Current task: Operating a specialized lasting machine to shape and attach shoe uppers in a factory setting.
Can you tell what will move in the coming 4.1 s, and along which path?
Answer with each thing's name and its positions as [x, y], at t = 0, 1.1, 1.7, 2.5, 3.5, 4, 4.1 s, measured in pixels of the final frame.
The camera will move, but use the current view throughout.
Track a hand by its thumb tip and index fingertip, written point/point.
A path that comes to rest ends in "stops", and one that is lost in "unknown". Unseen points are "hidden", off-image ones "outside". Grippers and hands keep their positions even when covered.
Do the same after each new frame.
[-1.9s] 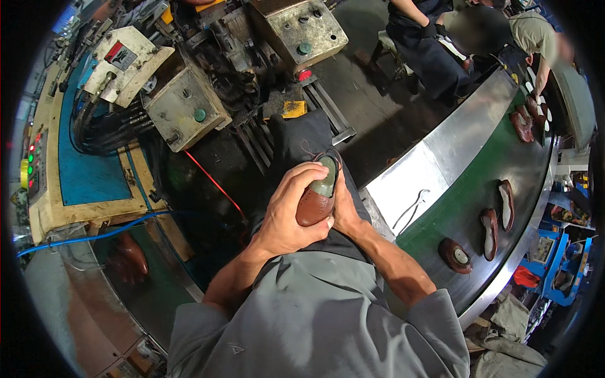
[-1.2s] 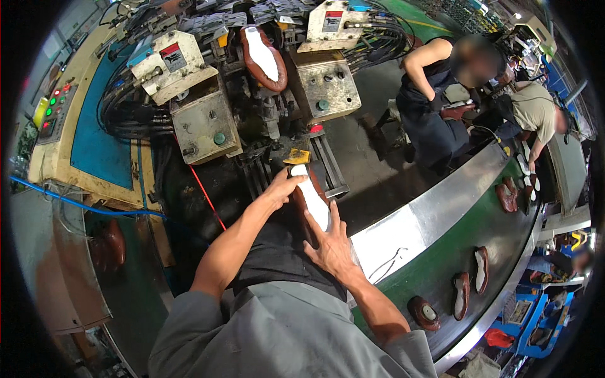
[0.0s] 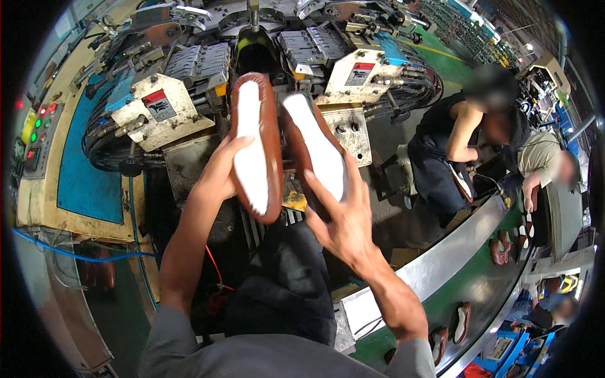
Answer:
brown leather shoe on a last: [315, 151] [269, 122] [267, 139] [271, 128] [253, 65] [253, 74] [253, 74]
brown leather shoe on a last: [255, 146] [236, 269] [241, 271] [240, 286] [250, 245] [235, 251] [233, 267]
left hand: [249, 140]/[256, 131] [219, 257]/[244, 259] [222, 265]/[239, 271] [219, 266]/[244, 264] [241, 246]/[259, 250] [244, 243]/[250, 229] [238, 246]/[255, 239]
right hand: [312, 214]/[310, 177] [259, 174]/[258, 137] [267, 196]/[278, 178] [256, 184]/[258, 144] [243, 108]/[245, 70] [265, 185]/[263, 167] [273, 207]/[261, 196]

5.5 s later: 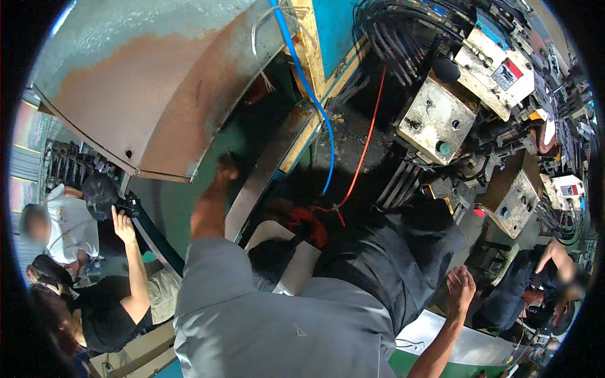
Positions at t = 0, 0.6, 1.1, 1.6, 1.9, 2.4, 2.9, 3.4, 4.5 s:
brown leather shoe on a last: [547, 134] [547, 134] [547, 134] [547, 134] [547, 134] [547, 134] [547, 134] [547, 134] [496, 179]
brown leather shoe on a last: [227, 166] [198, 117] stops
brown leather shoe on a last: hidden outside outside [404, 367] [444, 329] [431, 300] [441, 288] [440, 286] [546, 179]
left hand: [238, 160]/[236, 148] [358, 175]/[362, 173] [433, 258]/[434, 260] [444, 317]/[455, 313] [472, 311]/[486, 306] [448, 269]/[454, 257] [446, 263]/[448, 242] [450, 245]/[448, 244] [474, 168]/[473, 155]
right hand: [463, 281]/[459, 277] [409, 372]/[412, 373] [328, 375]/outside [399, 373]/[400, 358] [444, 316]/[440, 304] [420, 300]/[426, 287] [395, 309]/[426, 293] [398, 306]/[420, 291] [516, 197]/[535, 180]

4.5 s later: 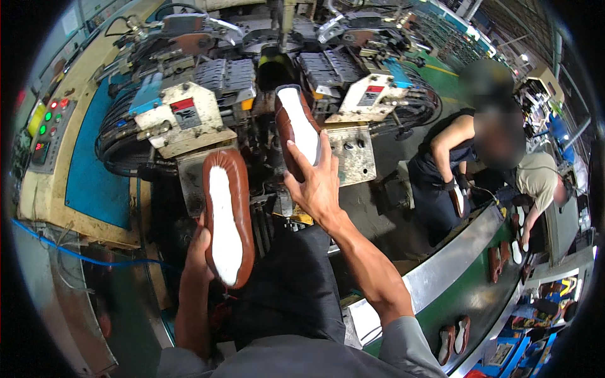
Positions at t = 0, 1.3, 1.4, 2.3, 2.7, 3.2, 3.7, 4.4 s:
brown leather shoe on a last: [227, 217] [250, 236] [252, 232] [214, 279] [130, 302] hidden hidden hidden
brown leather shoe on a last: [299, 130] [276, 89] stops
brown leather shoe on a last: [425, 367] [425, 367] [425, 367] [425, 367] [425, 367] [425, 367] [425, 367] [405, 369]
left hand: [206, 230]/[219, 201] [251, 277]/[228, 230] [256, 273]/[229, 227] [220, 287]/[205, 268] [152, 323]/[135, 306] [162, 311]/[157, 302] [199, 266]/[203, 262] [320, 274]/[326, 270]
right hand: [292, 177]/[293, 143] [266, 122]/[272, 89] [266, 120]/[271, 86] [260, 246]/[260, 239] [321, 256]/[319, 253] [339, 266]/[338, 259] [393, 336]/[396, 332] [387, 368]/[405, 370]

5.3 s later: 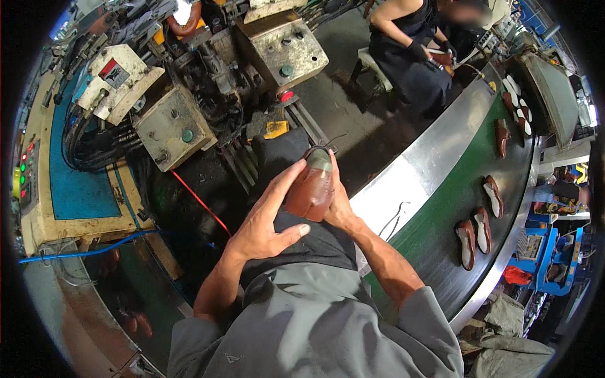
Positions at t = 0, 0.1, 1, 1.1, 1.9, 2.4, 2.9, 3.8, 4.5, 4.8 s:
brown leather shoe on a last: [183, 14] [183, 14] [183, 14] [183, 14] [183, 14] [183, 14] [175, 80] [173, 205] [183, 110] [184, 119]
brown leather shoe on a last: [311, 186] [300, 192] [304, 186] [298, 177] [293, 172] [297, 151] [219, 26] [205, 41] [182, 10] [184, 9]
left hand: [305, 223]/[299, 164] [314, 227]/[289, 161] [310, 208]/[307, 166] [307, 194]/[301, 149] [271, 146]/[274, 142] [218, 110]/[217, 105] [167, 94]/[171, 78] [181, 224]/[178, 198] [210, 163]/[190, 139] [219, 164]/[186, 141]
right hand: [304, 198]/[332, 150] [298, 202]/[323, 158] [302, 199]/[322, 160] [303, 194]/[321, 151] [309, 221]/[293, 195] [312, 199]/[306, 168] [235, 83]/[220, 49] [209, 89]/[203, 55] [183, 45]/[177, 15] [180, 45]/[181, 15]

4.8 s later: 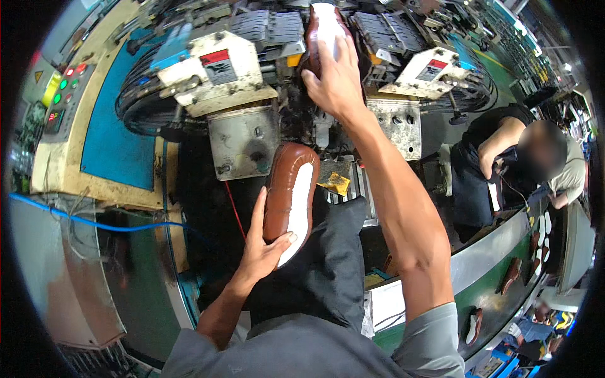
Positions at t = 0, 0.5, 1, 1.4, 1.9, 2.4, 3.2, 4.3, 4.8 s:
brown leather shoe on a last: [291, 203] [247, 266] [149, 300] [134, 324] hidden hidden hidden [127, 315] [127, 315]
brown leather shoe on a last: [433, 351] [433, 351] [433, 351] [433, 351] [433, 351] [424, 357] [396, 347] [347, 272] [340, 265]
left hand: [293, 237]/[265, 191] [253, 274]/[238, 243] [172, 312]/[157, 296] [155, 313]/[145, 306] [218, 250]/[217, 237] [349, 282]/[359, 276] [389, 304]/[399, 298] [335, 223]/[335, 219] [325, 220]/[327, 216]
right hand: [303, 78]/[320, 42] [269, 225]/[271, 206] [316, 234]/[318, 226] [329, 231]/[331, 224] [345, 249]/[345, 241] [416, 352]/[426, 347] [392, 346]/[401, 344] [333, 307]/[337, 284] [332, 304]/[332, 281]

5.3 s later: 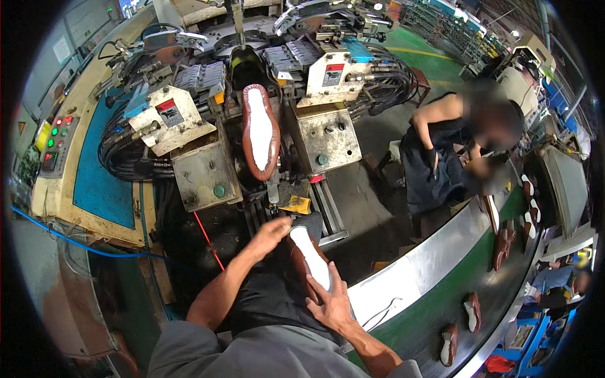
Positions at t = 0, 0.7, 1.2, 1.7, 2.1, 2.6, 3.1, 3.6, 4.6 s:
brown leather shoe on a last: [260, 132] [211, 181] [191, 257] [195, 274] [219, 255] [231, 205] [224, 239] [145, 310] hidden
brown leather shoe on a last: [311, 264] [267, 105] [260, 110] [251, 118] [243, 101] [237, 75] [239, 80] stops
left hand: [288, 227]/[290, 223] [189, 192]/[206, 166] [183, 235]/[191, 211] [187, 278]/[185, 254] [213, 271]/[213, 241] [237, 247]/[209, 208] [236, 259]/[210, 229] [166, 311]/[142, 306] [156, 303]/[153, 300]
right hand: [309, 303]/[305, 279] [265, 163]/[262, 129] [259, 164]/[257, 132] [246, 162]/[248, 129] [240, 149]/[243, 114] [232, 106]/[234, 75] [216, 200]/[223, 177] [286, 237]/[289, 233] [312, 243]/[312, 239]

